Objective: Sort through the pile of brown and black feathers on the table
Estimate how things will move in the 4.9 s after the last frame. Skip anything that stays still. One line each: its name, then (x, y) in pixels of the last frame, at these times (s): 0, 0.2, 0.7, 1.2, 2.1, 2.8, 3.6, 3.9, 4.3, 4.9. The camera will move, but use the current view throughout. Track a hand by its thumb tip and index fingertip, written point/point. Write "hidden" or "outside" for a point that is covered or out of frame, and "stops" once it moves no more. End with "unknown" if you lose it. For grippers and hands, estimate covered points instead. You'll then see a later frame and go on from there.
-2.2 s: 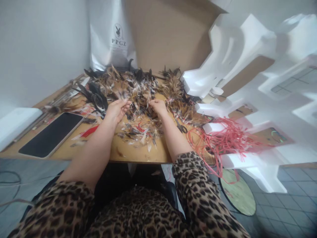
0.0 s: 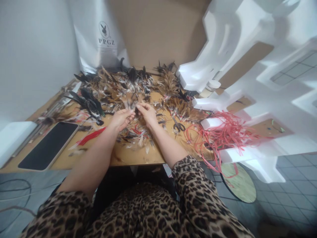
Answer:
bunch of brown feathers: (130, 101) (131, 102) (133, 102) (135, 102) (123, 99) (128, 100) (122, 96) (121, 97) (125, 99) (129, 101)
left hand: (134, 111)/(133, 112) (136, 112)/(135, 113) (136, 112)/(136, 113) (138, 114)/(138, 116) (128, 107)/(130, 107) (133, 111)/(133, 111) (128, 107)/(128, 107) (127, 106)/(127, 105) (131, 108)/(132, 107) (134, 111)/(135, 111)
right hand: (137, 105)/(139, 106) (136, 106)/(138, 109) (134, 109)/(136, 111) (134, 109)/(138, 113) (146, 106)/(145, 107) (143, 109)/(141, 108) (145, 110)/(143, 108) (136, 109)/(137, 105) (134, 107)/(135, 107) (136, 108)/(136, 109)

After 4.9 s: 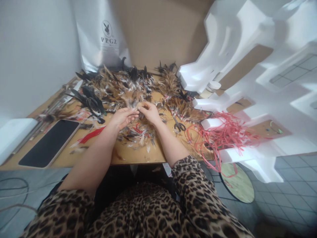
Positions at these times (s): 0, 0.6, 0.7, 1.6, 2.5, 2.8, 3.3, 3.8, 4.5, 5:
bunch of brown feathers: (131, 100) (131, 99) (125, 98) (128, 99) (125, 97) (127, 98) (132, 100) (135, 101) (129, 97) (124, 96)
left hand: (136, 110)/(137, 110) (136, 110)/(135, 112) (132, 107)/(132, 108) (134, 109)/(134, 110) (132, 106)/(132, 104) (134, 107)/(134, 106) (136, 110)/(137, 111) (139, 111)/(138, 112) (134, 107)/(134, 108) (130, 106)/(131, 106)
right hand: (138, 107)/(138, 108) (140, 106)/(140, 107) (142, 105)/(142, 106) (141, 111)/(139, 112) (135, 106)/(138, 106) (139, 104)/(139, 105) (140, 107)/(140, 107) (139, 107)/(141, 108) (143, 104)/(143, 103) (139, 112)/(143, 114)

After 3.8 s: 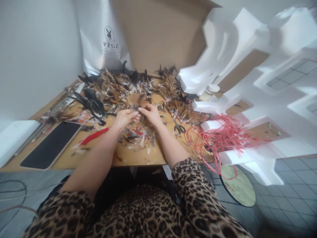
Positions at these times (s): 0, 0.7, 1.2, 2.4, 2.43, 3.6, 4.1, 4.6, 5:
bunch of brown feathers: (135, 103) (130, 100) (125, 99) (131, 103) (131, 103) (134, 103) (128, 102) (129, 103) (124, 100)
left hand: (139, 113)/(138, 114) (134, 110)/(135, 110) (131, 108)/(132, 109) (134, 112)/(135, 111) (135, 113)/(135, 111) (139, 114)/(139, 115) (134, 111)/(136, 110) (136, 113)/(137, 113) (130, 108)/(131, 108)
right hand: (139, 109)/(142, 110) (144, 106)/(144, 105) (139, 114)/(143, 116) (141, 110)/(139, 107) (141, 110)/(139, 108) (138, 110)/(140, 111) (135, 113)/(136, 109) (136, 114)/(136, 113) (147, 113)/(147, 114)

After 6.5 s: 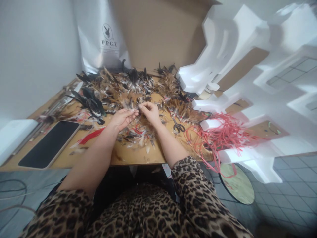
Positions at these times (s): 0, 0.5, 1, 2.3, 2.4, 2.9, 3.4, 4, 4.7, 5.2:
right hand: (140, 106)/(140, 108) (139, 106)/(142, 111) (137, 108)/(140, 111) (145, 112)/(141, 108) (144, 111)/(141, 109) (147, 101)/(148, 103) (141, 104)/(140, 105) (138, 106)/(141, 110) (136, 112)/(134, 109) (135, 113)/(132, 112)

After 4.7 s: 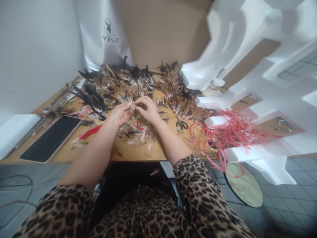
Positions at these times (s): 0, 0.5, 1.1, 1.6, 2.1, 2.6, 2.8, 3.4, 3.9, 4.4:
bunch of brown feathers: (127, 98) (129, 96) (129, 97) (131, 94) (132, 93) (133, 94) (133, 95) (137, 97) (124, 92) (126, 91)
left hand: (132, 103)/(133, 104) (136, 106)/(133, 107) (135, 106)/(136, 105) (133, 101)/(133, 102) (136, 104)/(136, 104) (138, 106)/(138, 108) (140, 109)/(140, 111) (141, 109)/(140, 111) (133, 102)/(133, 105) (133, 103)/(134, 105)
right hand: (136, 107)/(135, 104) (135, 109)/(133, 108) (137, 103)/(138, 104) (136, 101)/(137, 104) (138, 102)/(141, 106) (136, 103)/(139, 106) (136, 104)/(142, 109) (134, 105)/(140, 109) (137, 110)/(138, 111) (138, 125)/(141, 126)

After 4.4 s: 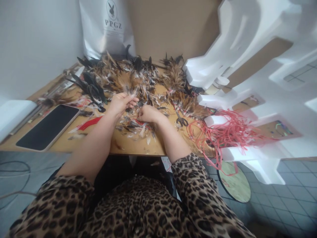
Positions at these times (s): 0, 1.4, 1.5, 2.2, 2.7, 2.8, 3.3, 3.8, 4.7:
bunch of brown feathers: (128, 83) (129, 86) (124, 83) (125, 82) (109, 74) (115, 76) (126, 85) (127, 86) (138, 92)
short red string: (139, 122) (137, 104) (134, 101) (135, 102) (126, 95) (131, 96) (137, 101) (137, 100) (140, 104)
left hand: (135, 96)/(135, 98) (134, 99)/(134, 100) (131, 96)/(132, 96) (131, 96)/(131, 96) (119, 88)/(117, 87) (125, 91)/(123, 91) (133, 98)/(135, 97) (134, 98)/(134, 98) (140, 105)/(138, 105)
right hand: (139, 119)/(141, 120) (138, 102)/(140, 103) (139, 103)/(139, 103) (139, 103)/(140, 105) (142, 101)/(141, 103) (143, 97)/(142, 95) (141, 95)/(143, 98) (141, 99)/(142, 102) (141, 100)/(142, 102)

